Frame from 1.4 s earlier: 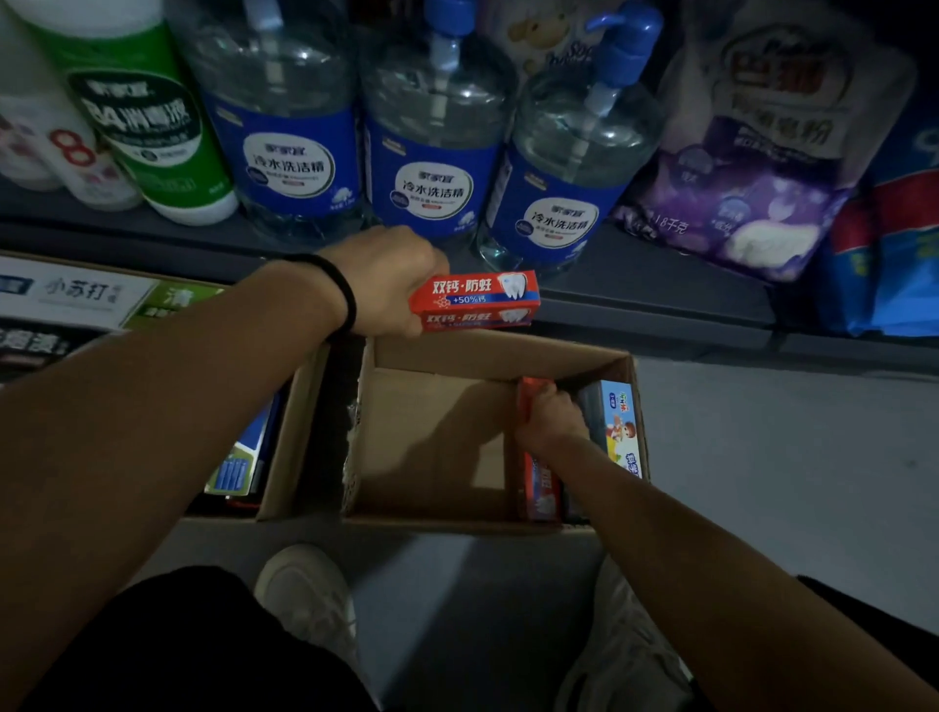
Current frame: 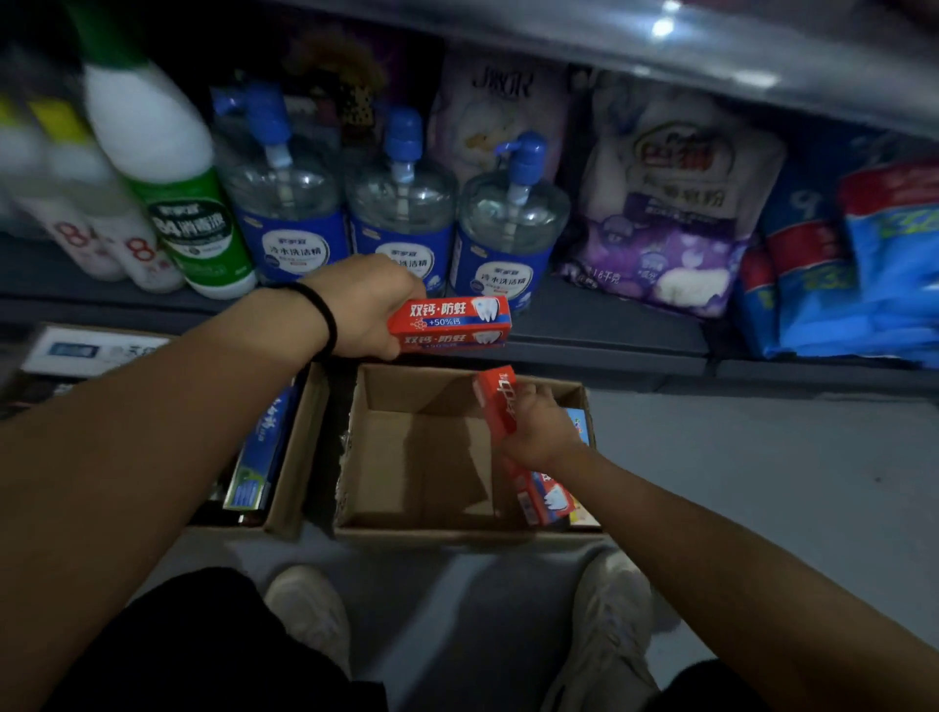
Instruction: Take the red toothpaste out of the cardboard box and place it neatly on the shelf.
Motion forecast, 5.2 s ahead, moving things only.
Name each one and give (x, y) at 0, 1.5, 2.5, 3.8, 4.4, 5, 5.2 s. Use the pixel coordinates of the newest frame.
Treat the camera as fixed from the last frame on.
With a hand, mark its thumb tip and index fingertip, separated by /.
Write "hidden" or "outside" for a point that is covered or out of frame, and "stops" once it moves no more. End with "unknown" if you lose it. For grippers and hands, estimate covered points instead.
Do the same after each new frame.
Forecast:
red toothpaste box: (437, 323) outside outside outside outside outside outside
red toothpaste box: (521, 448) outside outside outside outside stops
left hand: (405, 352)/(422, 311) outside outside outside outside outside outside
right hand: (497, 437)/(514, 390) outside outside outside outside outside outside

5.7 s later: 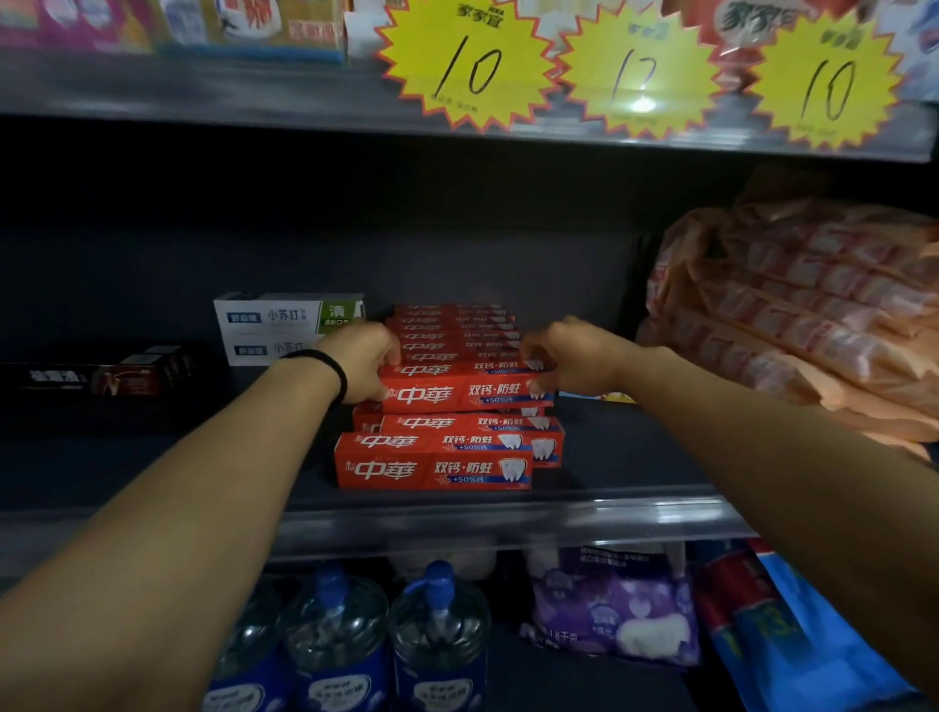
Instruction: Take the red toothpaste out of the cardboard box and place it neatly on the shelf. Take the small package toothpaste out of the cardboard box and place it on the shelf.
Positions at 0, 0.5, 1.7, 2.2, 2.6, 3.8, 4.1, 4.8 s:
red toothpaste box: (464, 391) (462, 392) (492, 403) stops
left hand: (391, 392)/(399, 359) (392, 389)/(403, 358) (475, 596)/(491, 522) outside outside outside outside outside
right hand: (529, 386)/(527, 363) (524, 388)/(513, 361) (551, 556)/(529, 461) outside outside outside outside outside

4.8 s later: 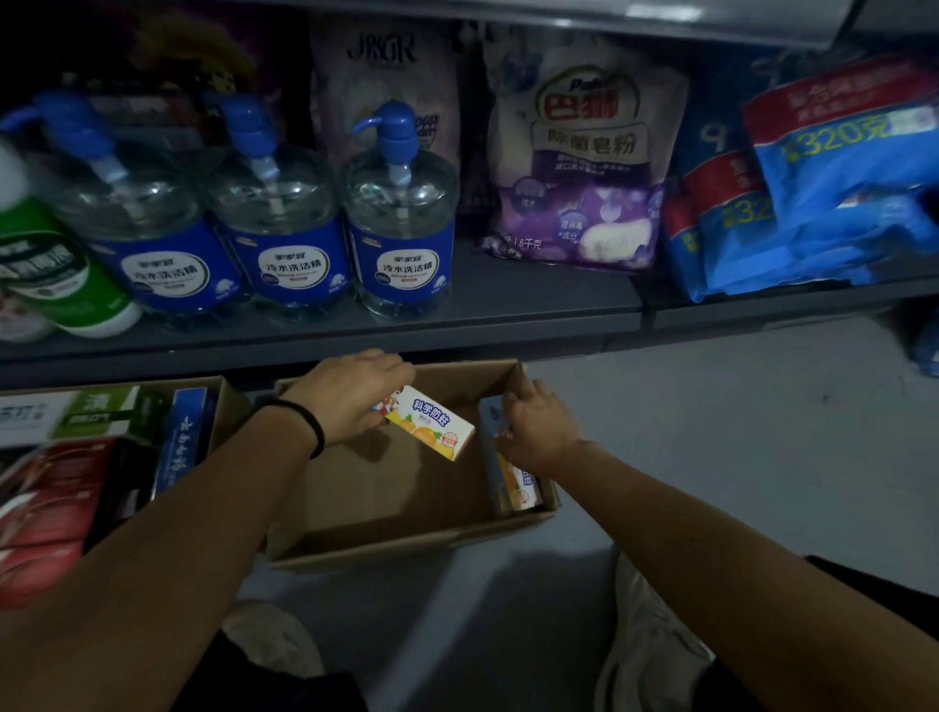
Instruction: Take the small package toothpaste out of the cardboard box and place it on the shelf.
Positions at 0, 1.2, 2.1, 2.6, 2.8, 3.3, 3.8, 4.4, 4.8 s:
small blue and yellow children's toothpaste box: (418, 415) (339, 401) outside hidden hidden outside outside outside outside
small blue and yellow children's toothpaste box: (509, 457) (490, 446) (797, 130) outside outside outside outside outside outside
left hand: (394, 408)/(409, 383) (334, 391)/(354, 361) (449, 68)/outside outside outside outside outside outside outside
right hand: (492, 435)/(502, 398) (476, 441)/(485, 403) (815, 201)/(808, 136) outside outside outside outside outside outside

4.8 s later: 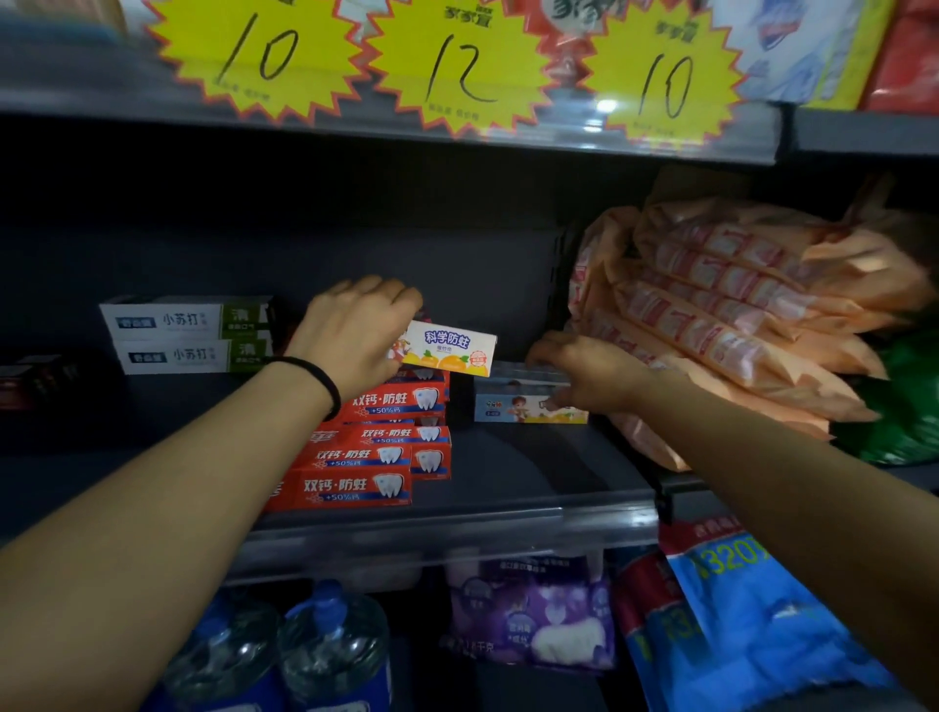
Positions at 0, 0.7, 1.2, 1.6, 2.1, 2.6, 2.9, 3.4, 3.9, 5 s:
small blue and yellow children's toothpaste box: (434, 346) (554, 430) (561, 432) (553, 438) (534, 425) stops
left hand: (405, 347)/(411, 304) (486, 476)/(516, 418) (509, 446)/(511, 396) (508, 437)/(511, 407) (481, 414)/(485, 410) (486, 415)/(496, 404) (496, 487)/(513, 444) outside outside outside
right hand: (546, 406)/(529, 362) (601, 443)/(585, 406) (629, 439)/(607, 397) (613, 443)/(594, 405) (585, 427)/(568, 395) (583, 427)/(562, 384) (577, 483)/(556, 425) outside outside outside

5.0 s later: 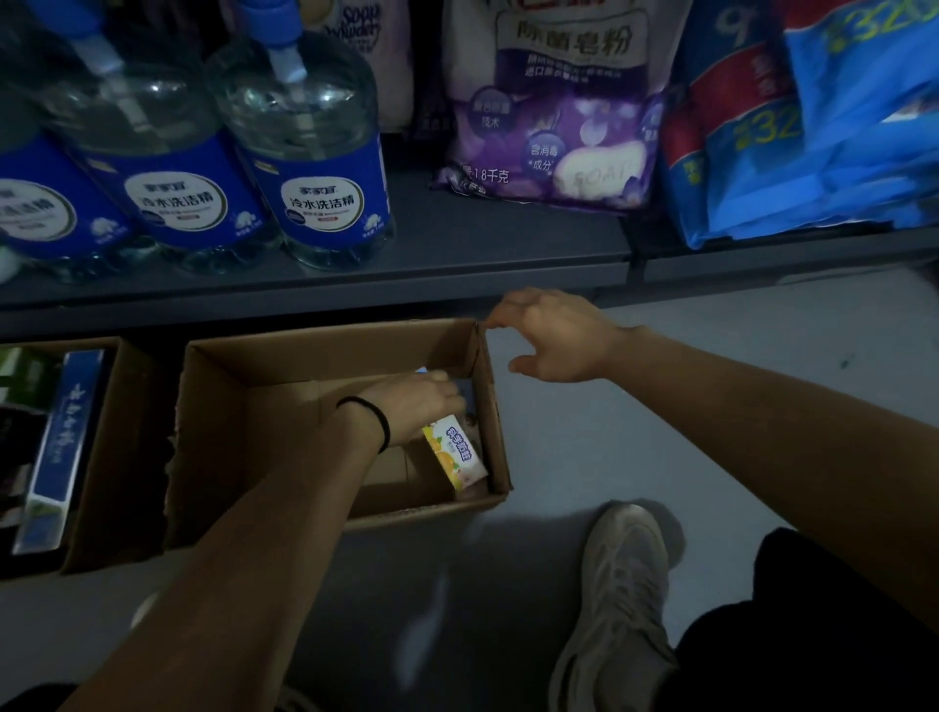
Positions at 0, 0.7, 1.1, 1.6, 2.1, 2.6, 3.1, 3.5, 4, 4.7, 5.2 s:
small blue and yellow children's toothpaste box: (448, 437) (346, 438) (341, 437) (352, 433) (317, 400) (401, 243) hidden hidden outside outside outside
small blue and yellow children's toothpaste box: (472, 437) (465, 444) (470, 444) (460, 435) (433, 366) (598, 170) hidden hidden hidden outside hidden
left hand: (435, 420)/(460, 408) (327, 421)/(348, 396) (322, 422)/(337, 399) (334, 421)/(347, 395) (289, 389)/(307, 346) (301, 211)/(321, 94) unknown
right hand: (507, 362)/(487, 316) (452, 416)/(418, 396) (455, 415)/(448, 410) (454, 400)/(432, 390) (459, 354)/(442, 323) (687, 166)/(692, 75) unknown

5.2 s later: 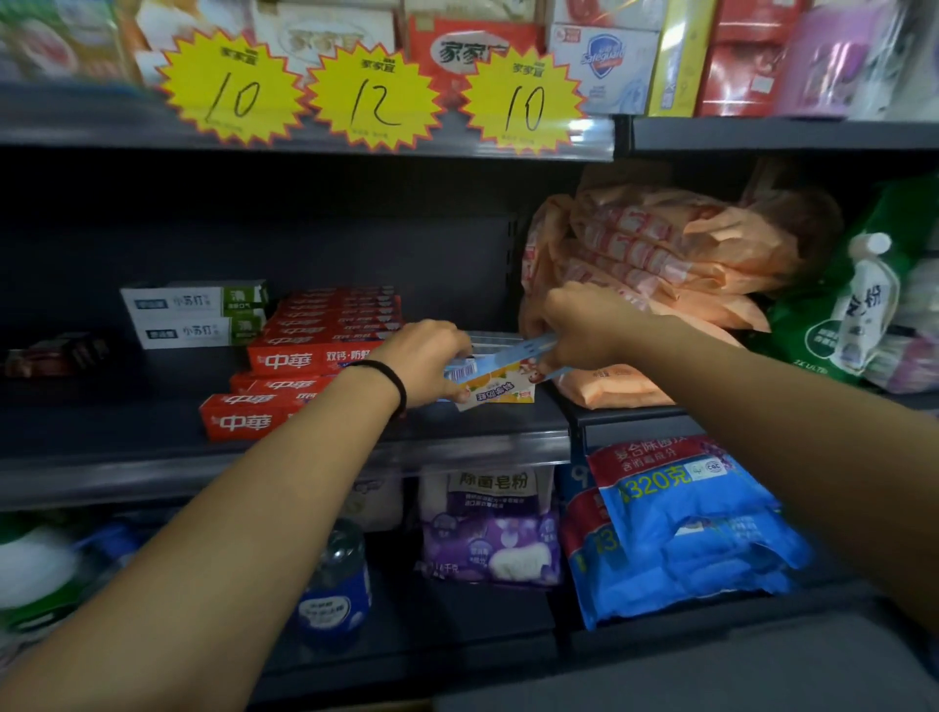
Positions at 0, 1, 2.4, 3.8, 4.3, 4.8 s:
small blue and yellow children's toothpaste box: (499, 370) (452, 408) (421, 427) (492, 406) (494, 405) (493, 394)
left hand: (470, 393)/(466, 352) (426, 461)/(419, 436) (390, 416)/(389, 386) (443, 420)/(442, 398) (447, 411)/(445, 386) (447, 396)/(442, 379)
right hand: (534, 371)/(535, 340) (479, 382)/(480, 350) (465, 478)/(483, 460) (536, 394)/(532, 375) (542, 389)/(536, 377) (539, 382)/(531, 368)

